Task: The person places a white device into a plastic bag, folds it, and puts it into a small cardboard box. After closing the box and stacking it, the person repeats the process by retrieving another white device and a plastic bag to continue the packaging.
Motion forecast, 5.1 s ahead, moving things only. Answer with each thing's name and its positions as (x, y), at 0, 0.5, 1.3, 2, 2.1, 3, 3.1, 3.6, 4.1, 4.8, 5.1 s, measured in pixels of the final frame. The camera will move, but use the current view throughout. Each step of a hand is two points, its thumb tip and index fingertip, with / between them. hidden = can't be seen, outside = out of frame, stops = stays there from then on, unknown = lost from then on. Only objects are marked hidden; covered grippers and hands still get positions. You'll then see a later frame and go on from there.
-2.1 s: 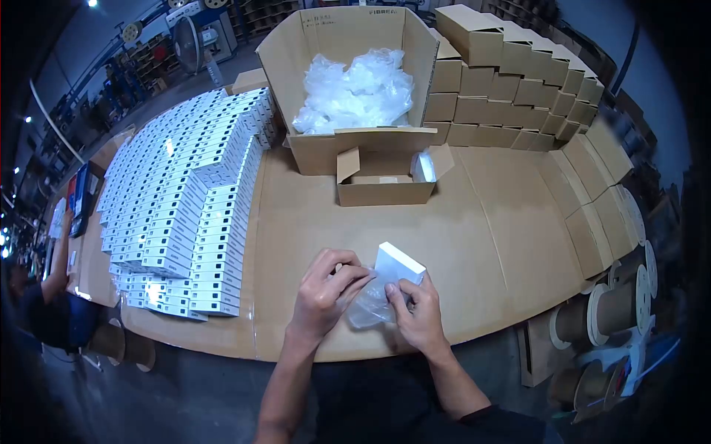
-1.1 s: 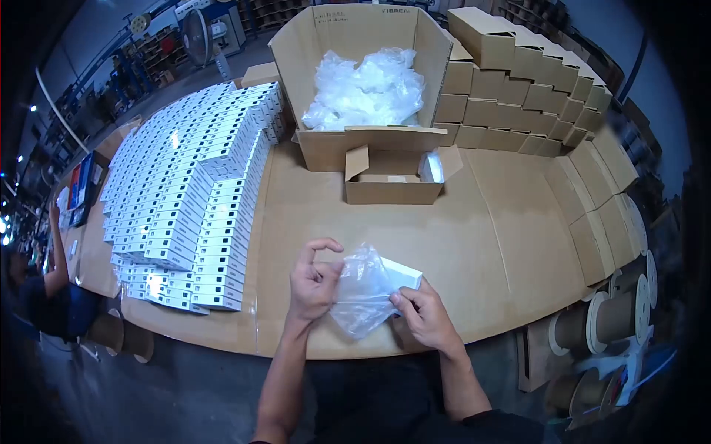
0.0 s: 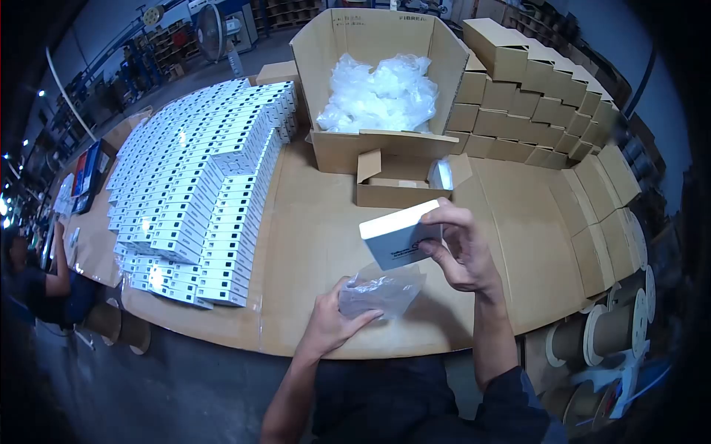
white square device: (400, 235) (377, 249) (359, 267) (370, 276) (371, 276) (384, 281) (381, 281) (375, 286) (374, 285) (380, 287) (416, 212)
clear plastic bag: (381, 293) (377, 288) (365, 297) (369, 281) (369, 283) (385, 276) (381, 277) (372, 282) (371, 280) (377, 289) (414, 211)
left hand: (379, 311)/(364, 283) (379, 306)/(363, 274) (336, 280)/(354, 271) (337, 282)/(346, 253) (339, 283)/(346, 258) (373, 285)/(360, 264) (373, 285)/(364, 266) (352, 273)/(361, 271) (345, 268)/(354, 269) (372, 293)/(374, 276) (366, 240)/(362, 204)
right hand: (420, 246)/(424, 220) (405, 254)/(392, 255) (392, 272)/(391, 254) (406, 264)/(402, 263) (407, 265)/(402, 263) (425, 258)/(420, 258) (418, 256)/(413, 256) (394, 267)/(378, 268) (383, 291)/(381, 274) (401, 293)/(395, 282) (435, 227)/(439, 217)

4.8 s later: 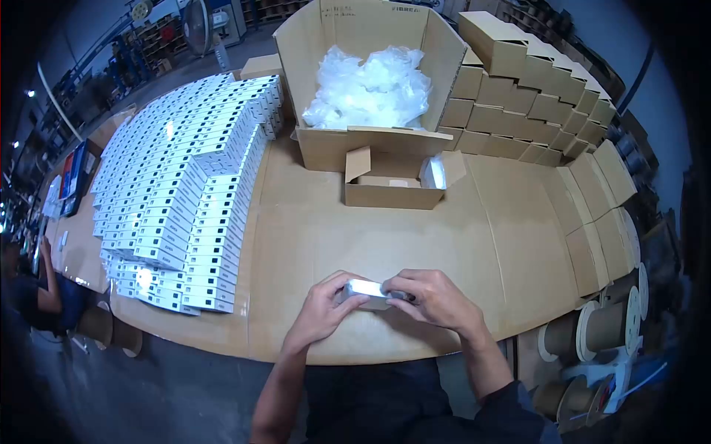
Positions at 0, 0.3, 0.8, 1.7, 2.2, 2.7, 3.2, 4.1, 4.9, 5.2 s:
white square device: (370, 292) (407, 212) (428, 163) (429, 174) stops
clear plastic bag: (368, 294) (405, 211) (427, 162) (429, 173) stops
white square device: hidden hidden hidden hidden hidden hidden (208, 156) (357, 90) (380, 22) (407, 80)
clear plastic bag: hidden hidden hidden hidden hidden hidden hidden hidden (356, 46) (359, 98)
left hand: (362, 300)/(364, 282) (355, 244)/(350, 206) (362, 209)/(353, 180) (359, 214)/(351, 181) (359, 207)/(357, 172) (233, 187)/(212, 149) (210, 179)/(208, 151) (314, 106)/(319, 90) (354, 20)/(354, 22) (328, 96)/(333, 101)
right hand: (392, 301)/(386, 290) (428, 231)/(433, 221) (436, 178)/(439, 172) (429, 187)/(438, 174) (432, 174)/(442, 164) (305, 169)/(297, 147) (236, 156)/(222, 135) (361, 103)/(347, 102) (365, 34)/(364, 40) (393, 99)/(392, 111)

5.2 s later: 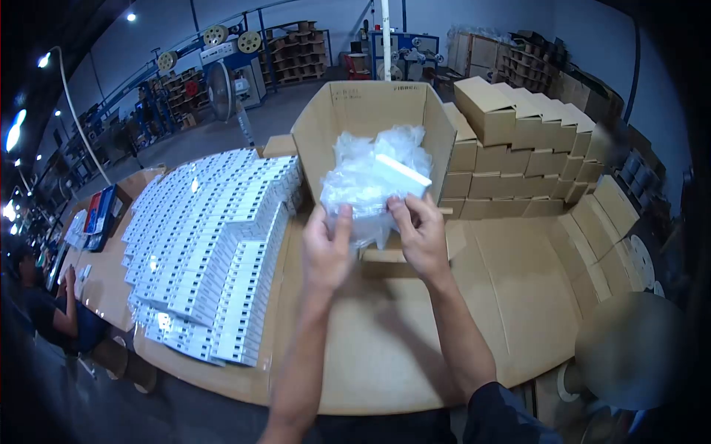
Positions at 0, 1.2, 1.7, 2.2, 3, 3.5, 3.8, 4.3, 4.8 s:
white square device: (400, 181) (404, 352) (403, 367) (413, 359) (384, 346) (375, 349) (367, 348) (375, 362) (376, 356)
clear plastic bag: (361, 200) (379, 370) (373, 379) (370, 357) (369, 373) (375, 372) (368, 369) (374, 359) (371, 356)
left hand: (337, 201)/(341, 201) (375, 367)/(364, 359) (362, 350)/(357, 351) (384, 379)/(369, 355) (376, 383)/(364, 364) (359, 368)/(365, 357) (342, 359)/(355, 350) (341, 362)/(354, 344) (359, 358)/(347, 333)
right hand: (388, 200)/(389, 208) (388, 371)/(394, 366) (399, 384)/(399, 381) (398, 374)/(395, 371) (399, 344)/(417, 327) (381, 330)/(388, 327) (399, 341)/(395, 332) (402, 350)/(397, 348) (381, 360)/(386, 341)

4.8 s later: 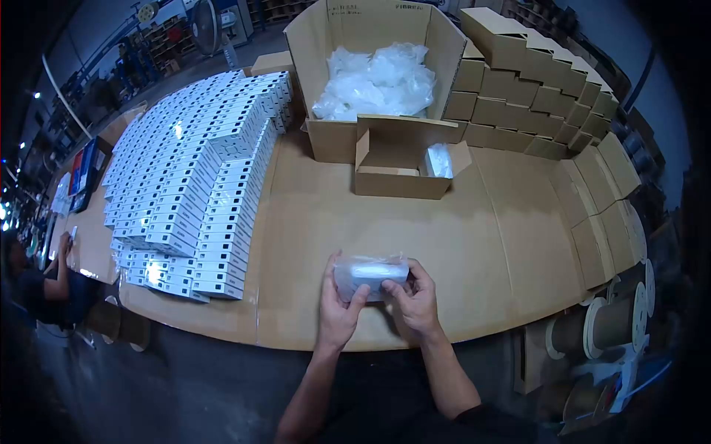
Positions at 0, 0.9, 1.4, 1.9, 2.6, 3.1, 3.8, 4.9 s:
white square device: (377, 277) (371, 287) (380, 279) (378, 275) (428, 145) (426, 154) (429, 161) (429, 161)
clear plastic bag: (371, 277) (368, 282) (378, 280) (372, 276) (427, 140) (428, 150) (428, 158) (428, 158)
left hand: (357, 280)/(343, 251) (330, 269)/(339, 275) (366, 291)/(360, 268) (366, 286)/(364, 261) (399, 202)/(394, 162) (401, 199)/(398, 167) (385, 210)/(387, 174) (223, 156)/(225, 142)
right hand: (382, 283)/(388, 261) (382, 297)/(379, 275) (389, 290)/(389, 271) (403, 286)/(402, 277) (441, 162)/(447, 162) (429, 164)/(434, 158) (425, 178)/(434, 161) (257, 148)/(253, 115)

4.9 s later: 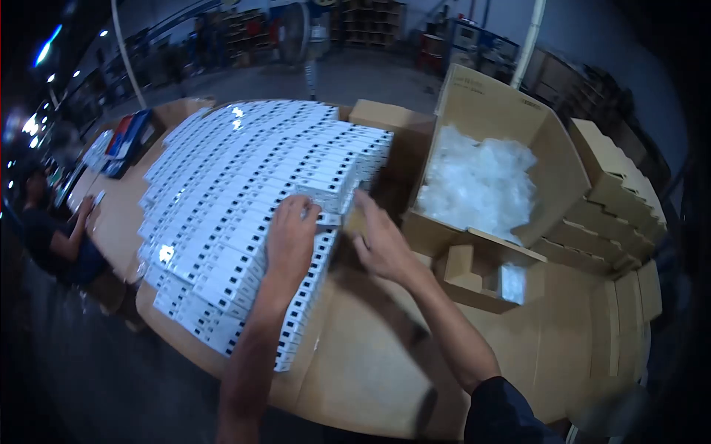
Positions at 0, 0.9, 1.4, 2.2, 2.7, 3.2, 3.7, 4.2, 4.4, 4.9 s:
white square device: (320, 213) (524, 192) (524, 163) (505, 371) (487, 400) (464, 406) (468, 403) (488, 395) (487, 396) (478, 398)
clear plastic bag: hidden (475, 195) (501, 151) (465, 387) (454, 422) (439, 411) (427, 394) (429, 403) stops
left hand: (311, 225)/(317, 209) (470, 194)/(472, 187) (492, 107)/(484, 112) (443, 375)/(432, 362) (453, 416)/(454, 418) (439, 398)/(428, 397) (439, 415)/(425, 385) (432, 421)/(421, 393) stops
right hand: (357, 233)/(361, 192) (509, 204)/(512, 188) (519, 164)/(510, 172) (485, 390)/(484, 385) (465, 417)/(468, 413) (452, 422)/(454, 416) (462, 409)/(457, 400) (503, 401)/(525, 392) (498, 398)/(520, 383) (492, 398)/(490, 398)

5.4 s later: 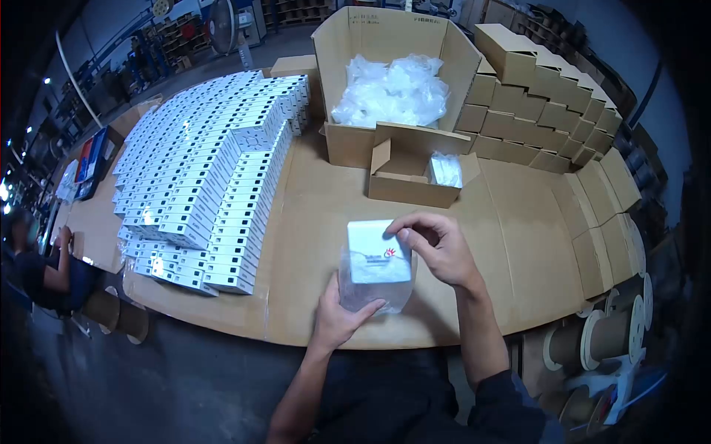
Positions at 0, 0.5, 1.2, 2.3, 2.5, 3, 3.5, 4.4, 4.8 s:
white square device: (379, 252) (370, 266) (383, 271) (380, 280) (379, 279) (390, 252) (437, 149) (429, 159) (415, 157)
clear plastic bag: (375, 280) (369, 284) (379, 269) (373, 276) (374, 280) (383, 253) (436, 145) (430, 157) (414, 155)
left hand: (382, 298)/(362, 268) (337, 274)/(351, 263) (354, 275)/(356, 252) (349, 271)/(345, 246) (367, 288)/(363, 260) (380, 267)/(380, 241) (376, 212)/(375, 174) (372, 215)/(373, 173) (260, 169)/(251, 154)
right hand: (401, 233)/(388, 231) (400, 272)/(398, 265) (390, 278)/(396, 252) (392, 288)/(390, 269) (393, 288)/(389, 269) (416, 268)/(410, 258) (446, 169)/(453, 167) (432, 173)/(437, 177) (374, 163)/(374, 136)

